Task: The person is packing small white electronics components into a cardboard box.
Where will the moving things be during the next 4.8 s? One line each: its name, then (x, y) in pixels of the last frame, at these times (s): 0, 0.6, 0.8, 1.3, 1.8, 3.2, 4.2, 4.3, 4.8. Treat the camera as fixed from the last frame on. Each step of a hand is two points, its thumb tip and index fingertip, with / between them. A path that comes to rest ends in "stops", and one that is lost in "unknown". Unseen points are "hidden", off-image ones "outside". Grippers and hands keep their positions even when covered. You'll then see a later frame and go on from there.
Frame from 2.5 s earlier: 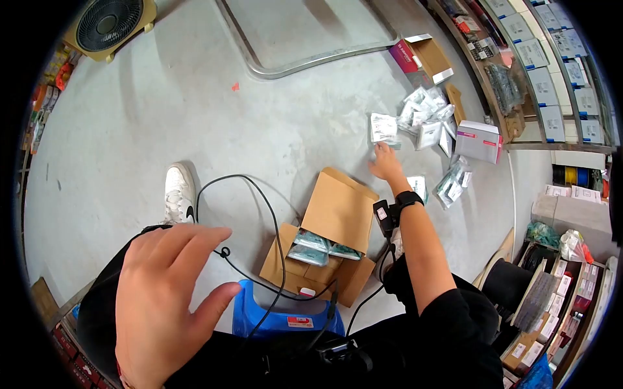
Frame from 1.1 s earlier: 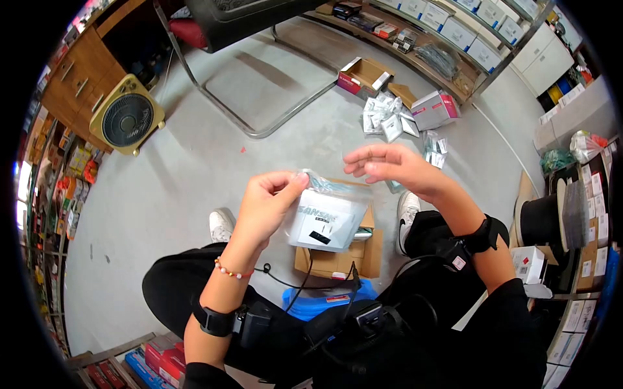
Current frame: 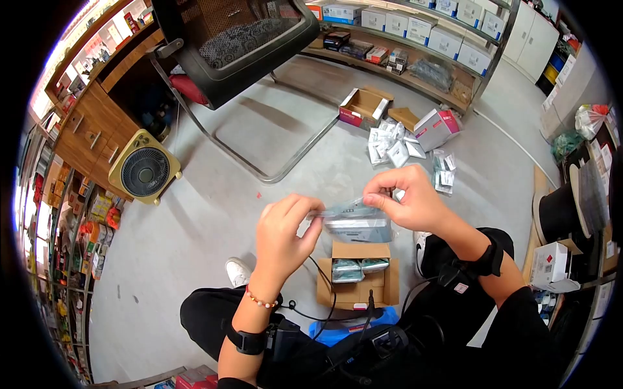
white component in clear plastic bag: (357, 223) (357, 225) (359, 225) (359, 228) (359, 231) (350, 227) (345, 206) (349, 226) (322, 224)
left hand: (317, 218)/(316, 213) (307, 229)/(308, 223) (305, 234)/(310, 229) (304, 233)/(307, 225) (308, 236)/(305, 231) (301, 239)/(301, 237) (324, 247)/(312, 214) (342, 258)/(335, 228) (290, 205)/(287, 216)
right hand: (369, 200)/(371, 201) (371, 203)/(369, 203) (370, 204)/(371, 206) (368, 211)/(368, 211) (367, 216)/(366, 215) (372, 209)/(366, 209) (357, 228)/(355, 224) (353, 232)/(349, 229) (365, 218)/(359, 208)

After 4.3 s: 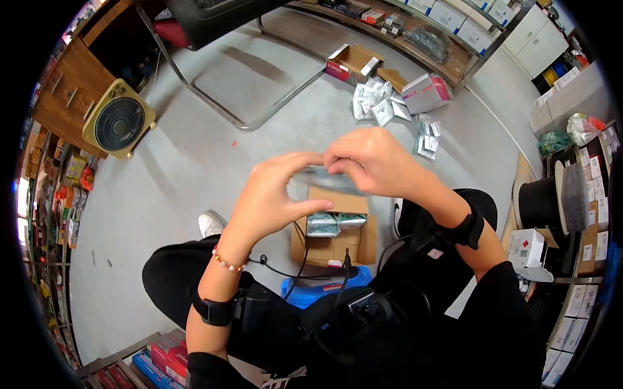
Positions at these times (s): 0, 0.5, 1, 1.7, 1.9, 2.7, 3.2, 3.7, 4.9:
white component in clear plastic bag: (326, 180) (293, 170) (307, 138) (313, 159) (311, 156) (310, 161) (311, 169) (310, 176) (321, 190)
left hand: (326, 198)/(320, 164) (270, 133)/(266, 147) (253, 125)/(261, 125) (254, 122)/(272, 134) (246, 119)/(256, 135) (254, 120)/(277, 130) (270, 128)/(285, 138) (301, 142)/(282, 123) (299, 143)/(290, 142)
right hand: (339, 170)/(336, 165) (354, 155)/(347, 145) (372, 111)/(371, 112) (316, 168)/(305, 139) (315, 165)/(305, 134) (306, 181)/(299, 141) (302, 192)/(291, 145) (305, 201)/(292, 157) (318, 208)/(315, 191)

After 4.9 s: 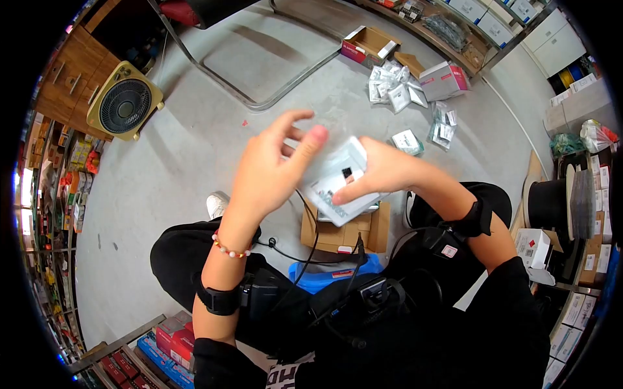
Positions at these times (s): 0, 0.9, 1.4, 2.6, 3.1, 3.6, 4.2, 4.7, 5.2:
white component in clear plastic bag: (341, 180) (341, 205) (337, 200) (338, 163) (333, 183) (335, 204) (327, 211) (327, 240) (354, 221)
left hand: (322, 130)/(310, 127) (341, 144)/(344, 171) (342, 146)/(340, 162) (357, 212)/(343, 124) (347, 239)/(336, 172) (330, 261)/(351, 183) (328, 256)/(348, 192) (336, 275)/(350, 233) (288, 221)/(282, 184)
right hand: (338, 200)/(334, 180) (344, 229)/(329, 205) (338, 224)/(328, 197) (369, 142)/(323, 147) (363, 156)/(347, 122) (364, 184)/(355, 163) (355, 206)/(342, 190) (357, 235)/(351, 224) (364, 218)/(362, 209)

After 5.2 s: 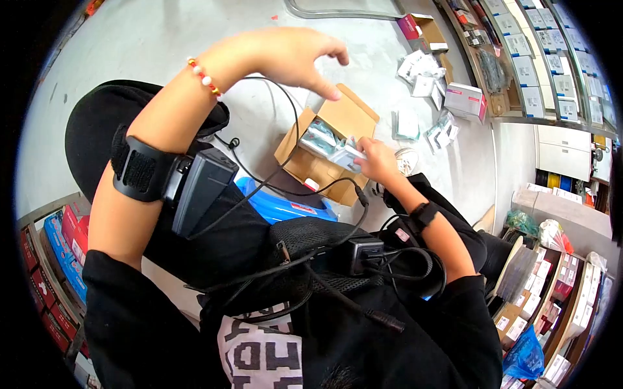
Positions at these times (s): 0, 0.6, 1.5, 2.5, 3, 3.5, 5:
left hand: (334, 99)/(344, 62) (338, 89)/(351, 57) (345, 38)/(355, 11) (318, 13)/outside (307, 16)/(310, 2) (330, 12)/outside (329, 18)/(322, 9)
right hand: (358, 161)/(362, 150) (342, 166)/(344, 155) (338, 169)/(345, 156) (428, 129)/(422, 133) (402, 119)/(399, 124) (389, 106)/(386, 110) (395, 83)/(397, 81)

